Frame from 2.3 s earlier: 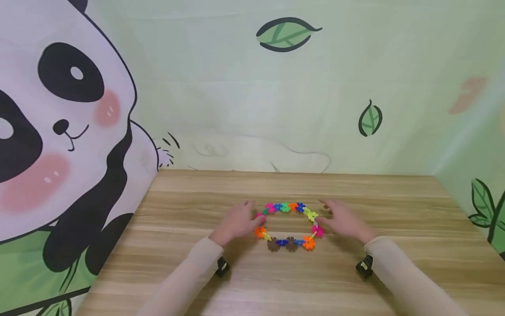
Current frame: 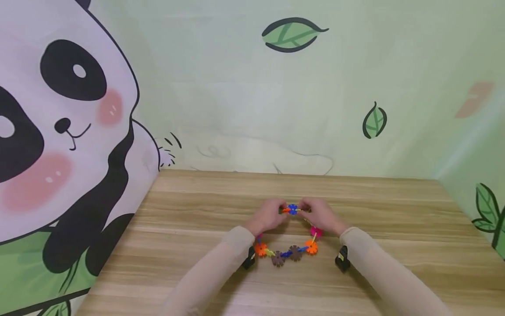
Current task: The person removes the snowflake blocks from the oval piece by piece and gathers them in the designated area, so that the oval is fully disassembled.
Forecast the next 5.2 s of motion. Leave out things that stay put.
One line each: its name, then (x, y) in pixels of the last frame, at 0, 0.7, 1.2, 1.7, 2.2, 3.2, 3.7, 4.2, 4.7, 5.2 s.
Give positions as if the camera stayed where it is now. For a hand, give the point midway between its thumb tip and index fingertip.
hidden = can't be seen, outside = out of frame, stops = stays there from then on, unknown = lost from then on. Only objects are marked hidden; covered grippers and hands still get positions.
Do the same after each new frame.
multicolored snowflake block chain: (279, 258) (276, 259) (276, 257) (280, 258) (279, 259) (291, 264) stops
blue snowflake block: (293, 210) (293, 208) (294, 207) (298, 207) (296, 207) (291, 207) (288, 206) (285, 205) (271, 202) (247, 199)
left hand: (282, 209) (282, 207) (280, 206) (280, 207) (280, 206) (284, 202) (284, 202) (281, 201) (268, 197) (246, 194)

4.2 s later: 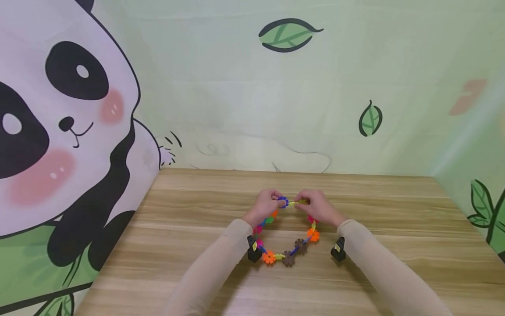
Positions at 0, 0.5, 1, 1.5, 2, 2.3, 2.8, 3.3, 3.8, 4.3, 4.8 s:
blue snowflake block: (283, 202) (269, 199) (246, 196) (228, 197) (211, 200) (204, 202) (196, 202) stops
left hand: (279, 198) (266, 195) (245, 192) (229, 194) (213, 196) (206, 198) (199, 198) (197, 197) (198, 194) (213, 191) (234, 193)

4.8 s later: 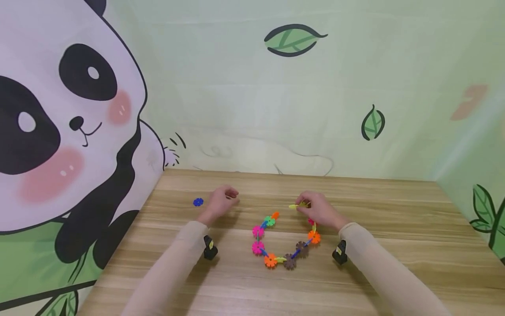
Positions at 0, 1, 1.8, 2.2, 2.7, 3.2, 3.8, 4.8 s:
yellow snowflake block: (294, 206) (292, 206) (290, 206) (290, 206) (289, 205) (288, 204) (287, 202) (252, 197)
left hand: (237, 194) (273, 199) (282, 203) (283, 203) (281, 203) (284, 202) (283, 201) (251, 194)

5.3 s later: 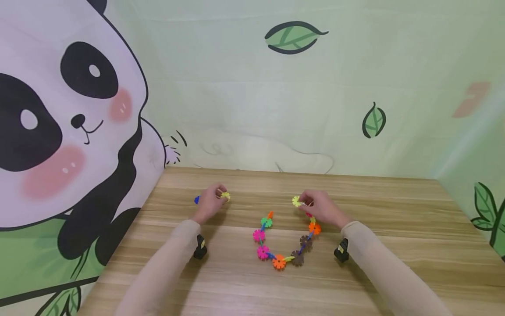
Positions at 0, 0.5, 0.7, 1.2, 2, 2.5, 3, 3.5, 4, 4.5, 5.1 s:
multicolored snowflake block chain: (297, 258) (298, 258) (298, 258) (298, 258) (298, 258) (297, 258) (297, 256) (298, 258) (301, 258) (303, 259) (314, 255)
yellow snowflake block: (226, 197) (216, 200) stops
yellow snowflake block: (297, 201) (296, 201) (296, 202) (296, 202) (296, 201) (294, 201) (293, 200) (292, 201) (289, 202) (287, 202) (285, 204)
white snowflake block: hidden hidden (303, 204) (303, 204) (302, 204) (301, 203) (299, 203) (298, 203) (296, 204) (295, 204) (292, 203)
left hand: (227, 193) (216, 197) (216, 196) (215, 196) (217, 194) (236, 191) (258, 191) (273, 191) (279, 194) (280, 197) (281, 197)

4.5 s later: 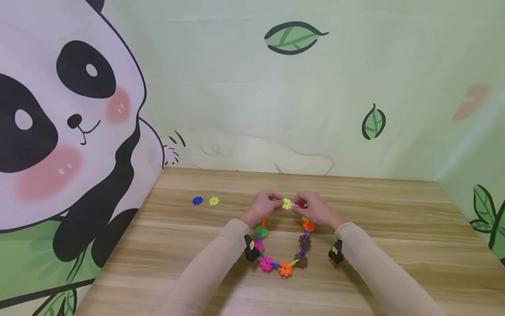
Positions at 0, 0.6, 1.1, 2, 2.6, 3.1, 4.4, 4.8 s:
multicolored snowflake block chain: (301, 261) (313, 257) (316, 255) stops
yellow snowflake block: (286, 204) (284, 205) (282, 207) (275, 203) (256, 201) (247, 201) (228, 202) (228, 202)
left hand: (279, 198) (280, 199) (279, 201) (272, 198) (255, 196) (246, 197) (228, 198) (226, 196)

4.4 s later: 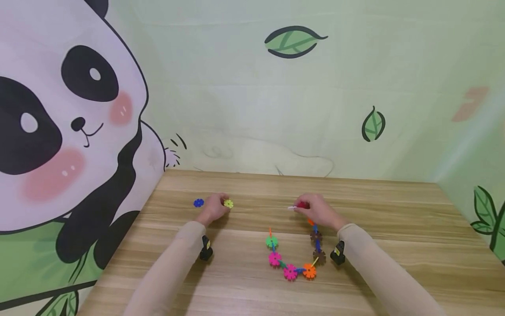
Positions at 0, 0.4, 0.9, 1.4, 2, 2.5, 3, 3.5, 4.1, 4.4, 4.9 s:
left hand: (229, 200) (227, 198) (240, 196) (262, 199) (279, 203) stops

